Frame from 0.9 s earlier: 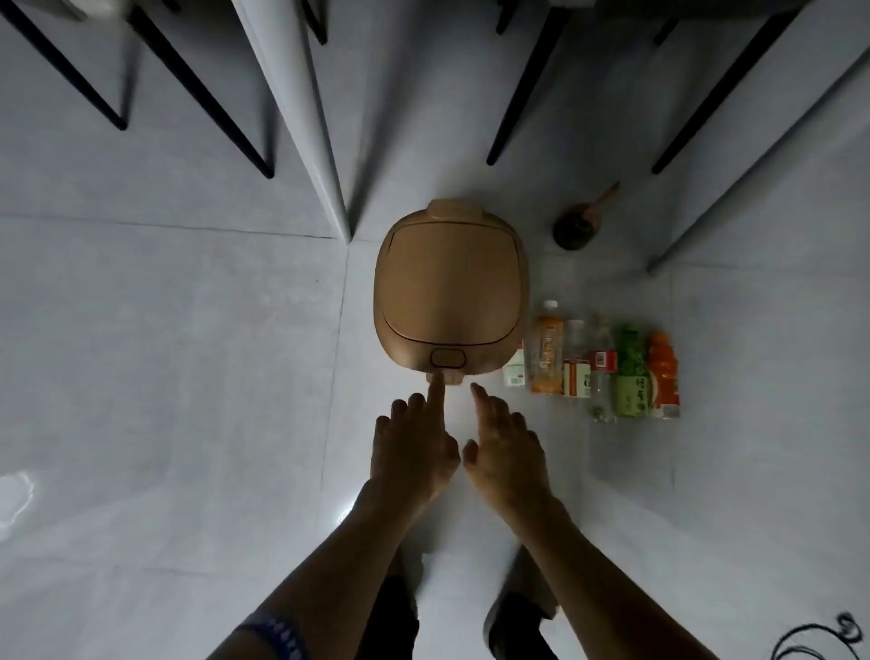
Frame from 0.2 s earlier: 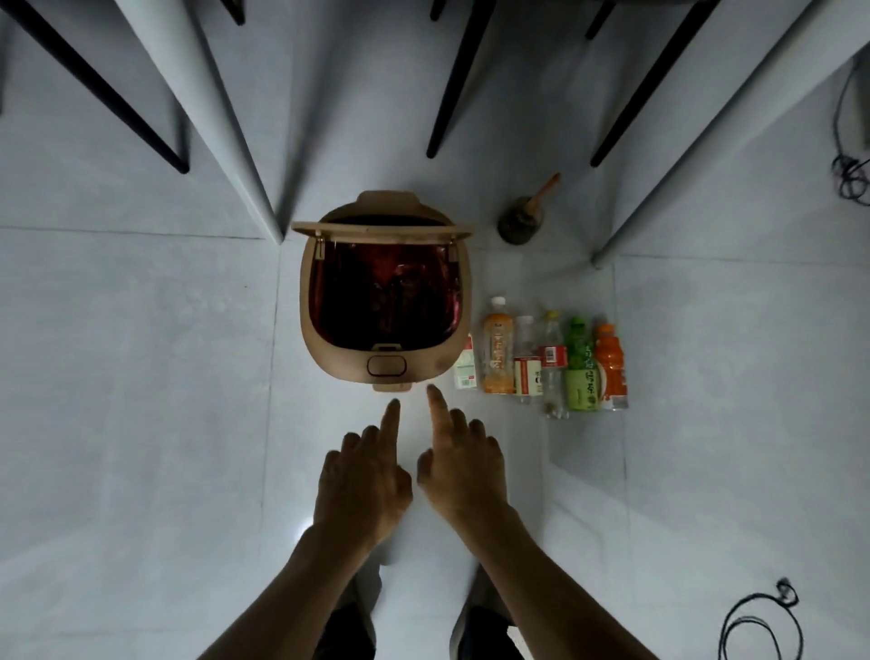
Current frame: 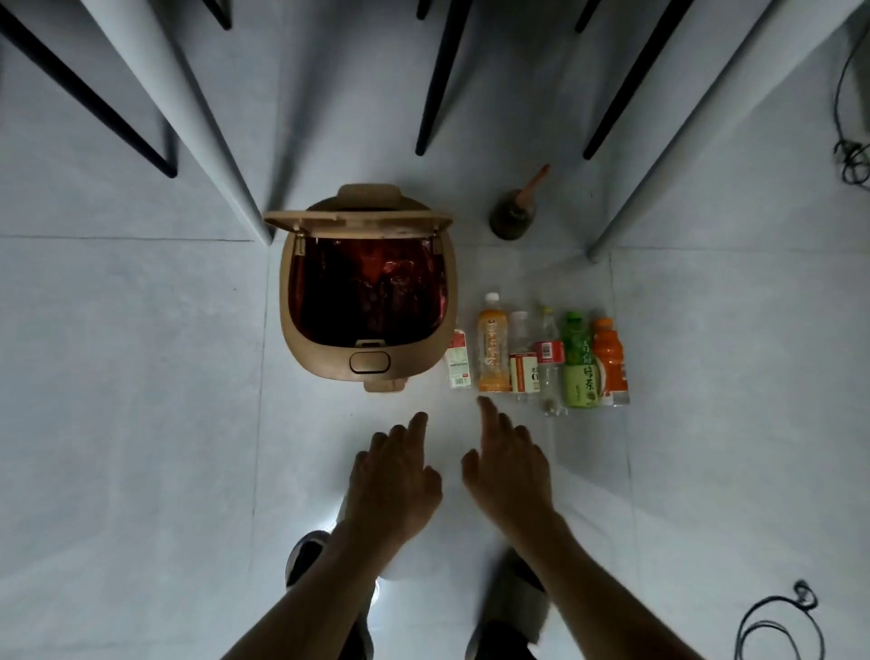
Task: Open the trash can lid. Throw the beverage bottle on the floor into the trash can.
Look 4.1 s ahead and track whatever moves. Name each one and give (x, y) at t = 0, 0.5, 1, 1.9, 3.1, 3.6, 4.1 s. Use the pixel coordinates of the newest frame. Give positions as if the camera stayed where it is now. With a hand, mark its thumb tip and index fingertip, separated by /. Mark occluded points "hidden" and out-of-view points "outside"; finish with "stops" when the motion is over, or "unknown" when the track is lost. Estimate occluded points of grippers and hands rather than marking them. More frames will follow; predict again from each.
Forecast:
clear bottle with pale green and red label: (458, 358) (458, 358) (466, 379) (345, 342) hidden hidden hidden
pale orange bottle with white cap: (492, 346) (492, 346) (484, 366) (500, 256) hidden (401, 316) (401, 316)
clear bottle with cream label and white cap: (523, 362) (523, 362) (523, 362) (523, 362) (512, 366) (503, 389) (386, 303)
clear bottle with red label and yellow cap: (551, 362) (551, 362) (551, 362) (551, 362) (535, 373) (536, 369) (560, 276)
left hand: (442, 449)/(429, 398) (483, 365)/(455, 335) (476, 398)/(471, 376) (363, 338)/(340, 268) (522, 401)/(512, 366) (520, 411)/(515, 377) (376, 331)/(371, 250)
right hand: (472, 440)/(486, 389) (494, 360)/(503, 340) (475, 360)/(484, 359) (475, 307)/(485, 247) (527, 379)/(544, 362) (526, 396)/(525, 375) (491, 317)/(496, 290)

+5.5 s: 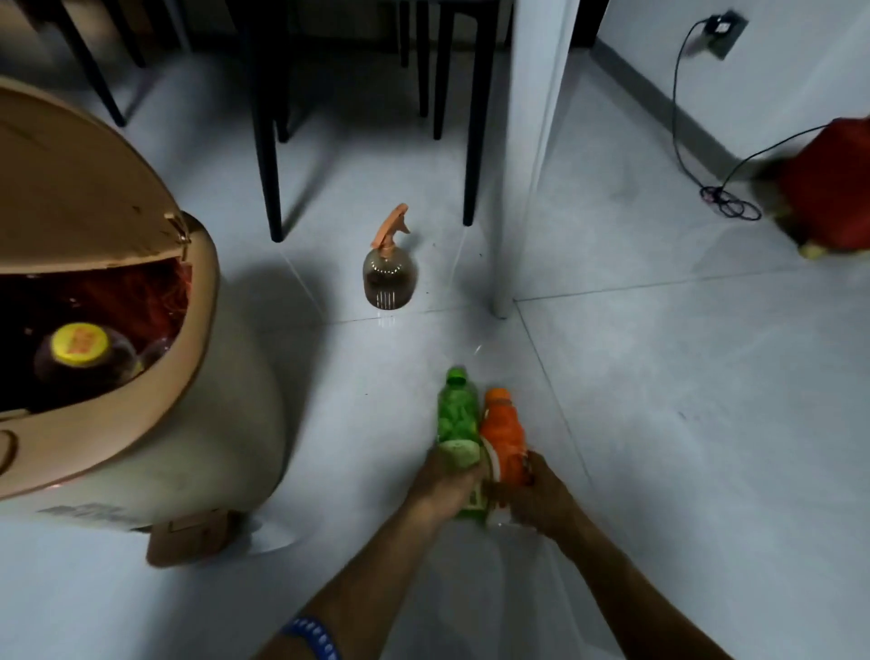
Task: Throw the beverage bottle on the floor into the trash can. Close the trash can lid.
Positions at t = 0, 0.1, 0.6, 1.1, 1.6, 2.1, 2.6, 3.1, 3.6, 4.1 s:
green tea bottle: (461, 440) (446, 451) (80, 395) outside outside outside stops
bright orange bottle with orange cap: (504, 449) (491, 457) (320, 280) (18, 277) (28, 264) outside outside (28, 366) (28, 366) hidden
left hand: (496, 468)/(481, 454) (477, 467)/(460, 459) (138, 453)/(182, 386) outside (12, 401)/(60, 320) outside outside outside outside outside
right hand: (487, 491)/(508, 464) (471, 491)/(486, 458) (304, 362)/(345, 296) (24, 321)/(106, 205) (70, 288)/(98, 185) (2, 360)/(49, 261) outside (75, 266)/(90, 256) (109, 363)/(112, 385) outside

